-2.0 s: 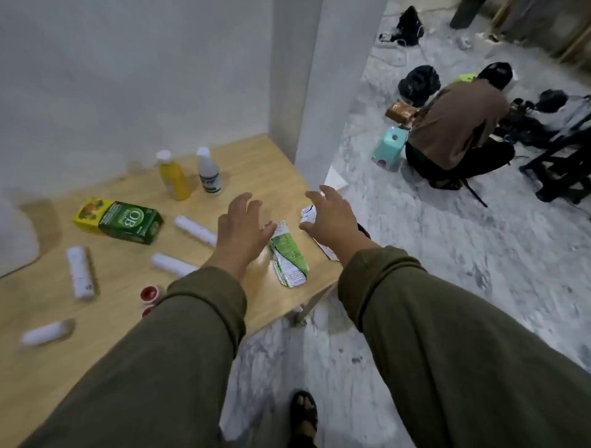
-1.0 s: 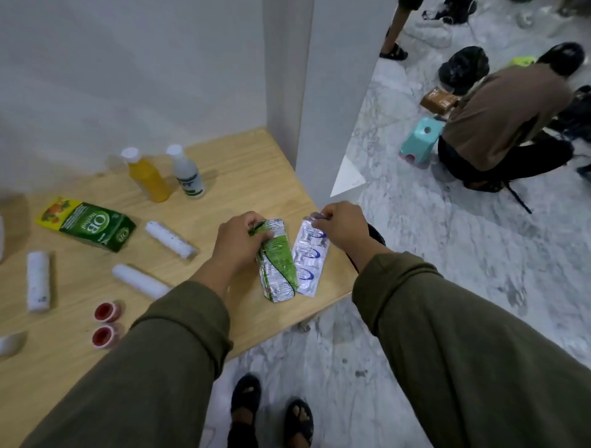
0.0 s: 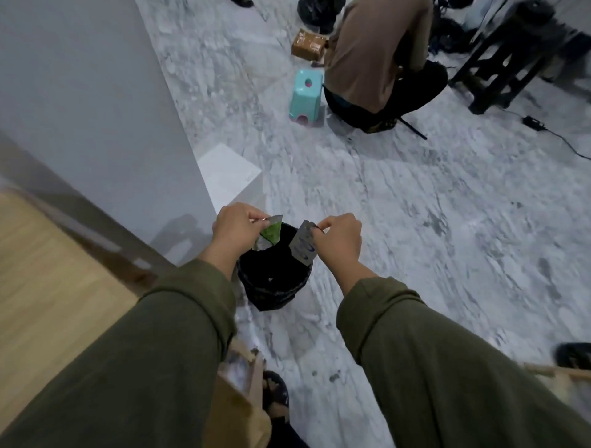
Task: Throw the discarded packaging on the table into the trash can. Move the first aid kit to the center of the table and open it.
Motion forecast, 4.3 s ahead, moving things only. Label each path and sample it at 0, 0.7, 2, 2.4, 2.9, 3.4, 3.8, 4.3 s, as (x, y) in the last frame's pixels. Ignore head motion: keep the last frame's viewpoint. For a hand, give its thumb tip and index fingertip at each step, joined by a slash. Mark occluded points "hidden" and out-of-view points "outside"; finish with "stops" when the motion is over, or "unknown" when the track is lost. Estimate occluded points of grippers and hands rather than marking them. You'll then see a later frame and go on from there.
green foil medicine packet: (270, 232) (267, 256) hidden hidden hidden hidden hidden hidden
silver and blue foil packet: (304, 243) (277, 259) hidden hidden hidden hidden hidden hidden
left hand: (269, 219)/(268, 217) (267, 240)/(249, 201) unknown
right hand: (314, 228)/(315, 235) (284, 228)/(304, 205) unknown

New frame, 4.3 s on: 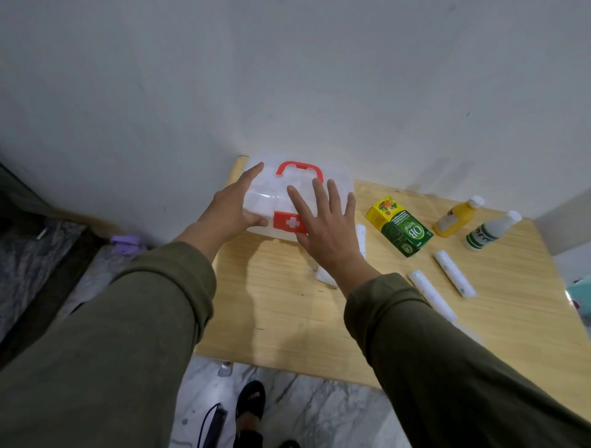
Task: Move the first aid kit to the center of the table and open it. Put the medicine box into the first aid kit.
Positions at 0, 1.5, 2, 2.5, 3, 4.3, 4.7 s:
white first aid kit with red handle: (291, 199) (298, 198) (298, 202) (299, 203) (308, 202) stops
left hand: (270, 221)/(260, 162) (278, 214)/(246, 160) (278, 213)/(247, 160) (279, 213)/(247, 160) (310, 205)/(283, 146) (378, 287)/(382, 244) (381, 288)/(378, 244)
right hand: (295, 236)/(296, 188) (329, 74)/(341, 69) (329, 99)/(347, 78) (338, 104)/(355, 81) (390, 131)/(415, 101) (403, 245)/(422, 217) (417, 237)/(431, 206)

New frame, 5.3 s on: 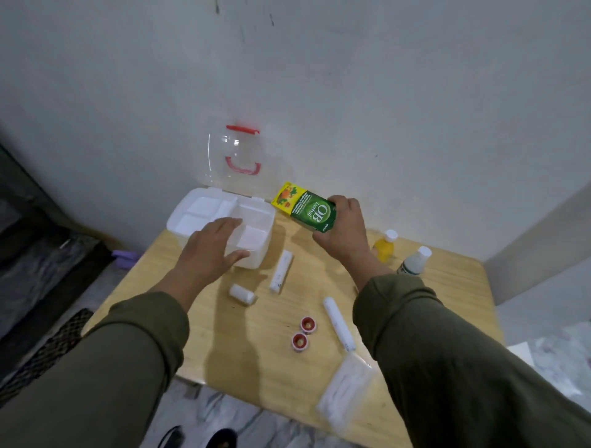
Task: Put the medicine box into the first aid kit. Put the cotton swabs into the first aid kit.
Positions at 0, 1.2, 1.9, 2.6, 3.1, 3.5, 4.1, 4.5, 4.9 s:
green and yellow medicine box: (305, 207) (239, 217) (233, 230) stops
left hand: (247, 250)/(238, 217) (209, 237)/(180, 193) (208, 237)/(180, 193) (206, 240)/(179, 194) (208, 237)/(180, 191) (208, 236)/(181, 191) (220, 243)/(201, 190) (265, 331)/(254, 263) (287, 405)/(275, 323)
right hand: (317, 233)/(327, 203) (230, 226)/(256, 179) (230, 213)/(252, 184) (251, 193)/(263, 195) (251, 190)/(259, 197) (252, 189)/(260, 195) (272, 214)/(297, 192) (302, 293)/(330, 260) (326, 378)/(355, 331)

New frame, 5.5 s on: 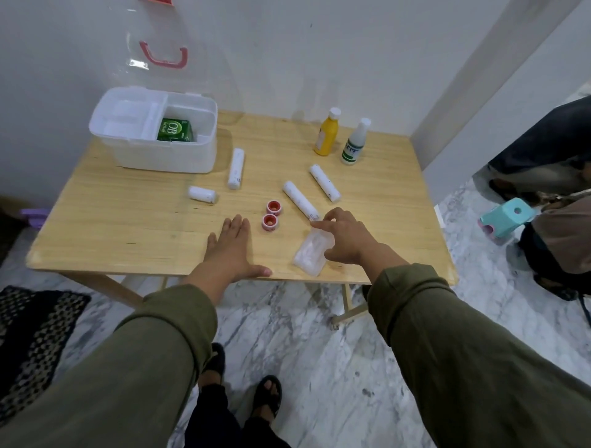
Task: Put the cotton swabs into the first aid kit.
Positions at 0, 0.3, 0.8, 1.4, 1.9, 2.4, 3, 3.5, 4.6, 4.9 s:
white first aid kit with red handle: (157, 129) (157, 129) (157, 129) (157, 129) (162, 126) (161, 127) (167, 129) stops
clear bag of cotton swabs: (313, 251) (309, 248) (303, 241) (245, 153) (187, 113) (176, 124) (175, 132) (173, 134) (168, 142) (171, 145)
left hand: (270, 272)/(243, 216) (271, 271)/(243, 216) (270, 271)/(242, 216) (182, 171)/(145, 123) (149, 137)/(105, 79) (158, 145)/(113, 87) (157, 144)/(110, 86) stops
right hand: (330, 248)/(311, 218) (321, 260)/(317, 224) (310, 261)/(315, 228) (255, 175)/(263, 143) (186, 124)/(200, 88) (171, 138)/(177, 100) (173, 79)/(179, 108) (160, 109)/(172, 106) (153, 120)/(150, 116) (155, 119)/(152, 114)

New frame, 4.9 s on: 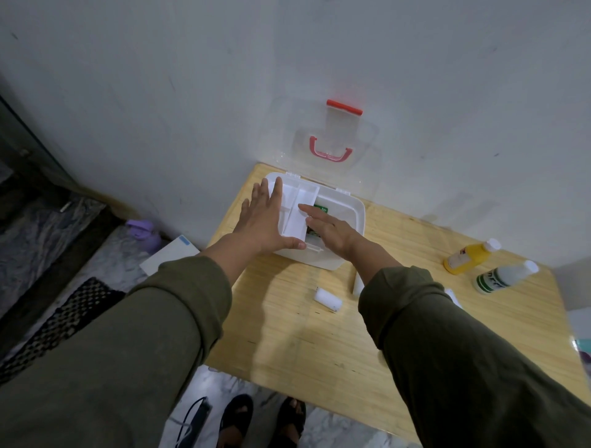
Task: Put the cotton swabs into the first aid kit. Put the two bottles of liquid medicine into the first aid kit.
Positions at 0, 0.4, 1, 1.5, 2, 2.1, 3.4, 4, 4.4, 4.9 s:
clear bag of cotton swabs: (314, 244) (314, 242) hidden hidden (332, 246) (332, 246) hidden hidden hidden hidden
yellow bottle with white cap: (470, 257) (470, 257) (470, 257) (470, 257) (470, 257) (470, 257) (448, 210) (366, 182) (348, 194) (344, 206)
white bottle with green label: (503, 277) (503, 277) (503, 277) (503, 277) (503, 277) (503, 277) (483, 234) (384, 197) (355, 213) (344, 229)
left hand: (305, 244)/(276, 175) (305, 243)/(277, 175) (346, 233)/(330, 160) (473, 262)/(485, 209) (492, 257)/(508, 228) (492, 255)/(509, 228) (469, 192)/(474, 179) (377, 161)/(383, 148) (355, 177)/(361, 164) (349, 195)/(356, 186)
right hand: (308, 217)/(301, 205) (305, 220)/(300, 205) (378, 208)/(386, 174) (518, 261)/(548, 227) (521, 279)/(542, 257) (521, 276)/(537, 255) (507, 220)/(510, 207) (403, 180)/(410, 170) (365, 194)/(374, 186) (352, 215)/(359, 207)

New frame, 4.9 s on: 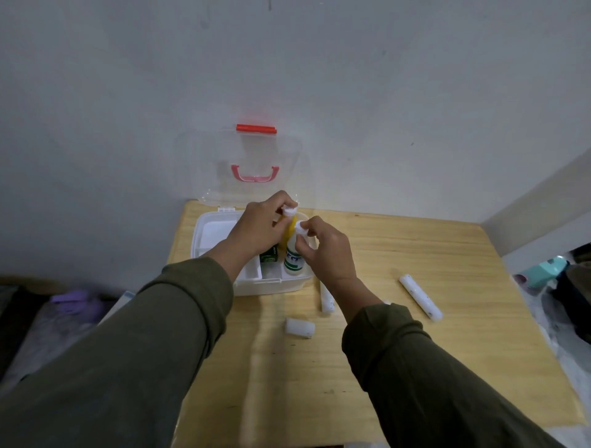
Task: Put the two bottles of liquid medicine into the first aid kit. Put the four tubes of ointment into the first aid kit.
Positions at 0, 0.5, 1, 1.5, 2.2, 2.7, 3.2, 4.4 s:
long white tube: (402, 325) (402, 325) (402, 325) (402, 325) (402, 325) (405, 325) (400, 313) (297, 254)
long white tube: (421, 297) (421, 297) (421, 297) (421, 297) (421, 297) (418, 298) (423, 293) (315, 252)
left hand: (291, 217)/(295, 206) (287, 225)/(297, 219) (286, 222)/(295, 212) (287, 211)/(297, 193) (406, 287)/(383, 268) (411, 313)/(378, 287) (405, 300)/(393, 281) (295, 252)/(296, 232)
right hand: (299, 237)/(304, 226) (295, 247)/(297, 222) (298, 245)/(300, 227) (314, 237)/(320, 208) (427, 288)/(425, 258) (412, 296)/(401, 264) (418, 287)/(412, 266) (318, 253)/(321, 236)

